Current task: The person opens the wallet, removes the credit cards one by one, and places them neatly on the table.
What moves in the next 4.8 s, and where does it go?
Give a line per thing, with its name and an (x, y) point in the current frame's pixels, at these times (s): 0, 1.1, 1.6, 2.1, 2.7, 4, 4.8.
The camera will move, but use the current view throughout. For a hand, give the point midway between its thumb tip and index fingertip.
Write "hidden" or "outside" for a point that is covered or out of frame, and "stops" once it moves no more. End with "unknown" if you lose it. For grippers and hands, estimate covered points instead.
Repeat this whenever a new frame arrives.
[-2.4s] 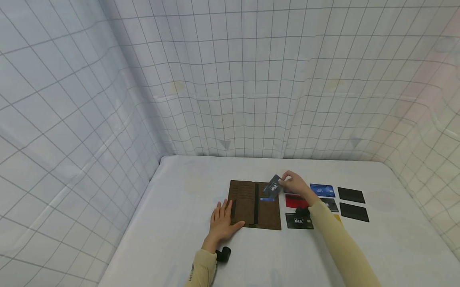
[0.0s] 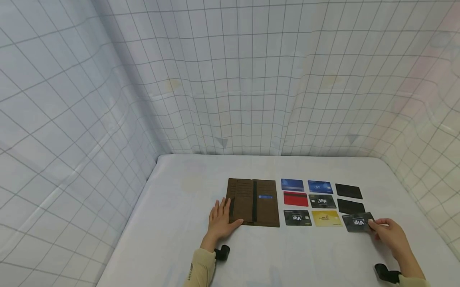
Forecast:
right hand: (365, 221) (363, 228) (363, 227) (361, 218) (297, 191) (262, 195) (262, 196)

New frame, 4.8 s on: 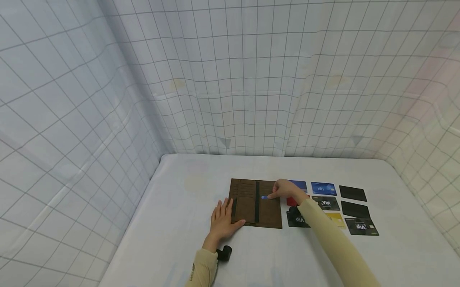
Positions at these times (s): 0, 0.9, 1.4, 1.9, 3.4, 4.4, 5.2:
right hand: (265, 197) (263, 197) (264, 194) (263, 196) (263, 191) (263, 188) (264, 186)

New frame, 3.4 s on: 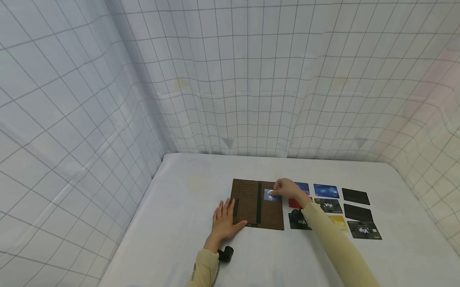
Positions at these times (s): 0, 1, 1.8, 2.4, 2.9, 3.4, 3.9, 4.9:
blue VIP card: (270, 195) (271, 194) (272, 192) (273, 191) (274, 188) (275, 186) (282, 188) (301, 224)
right hand: (265, 192) (265, 189) (266, 187) (268, 184) (272, 180) (275, 179) (283, 180) (304, 220)

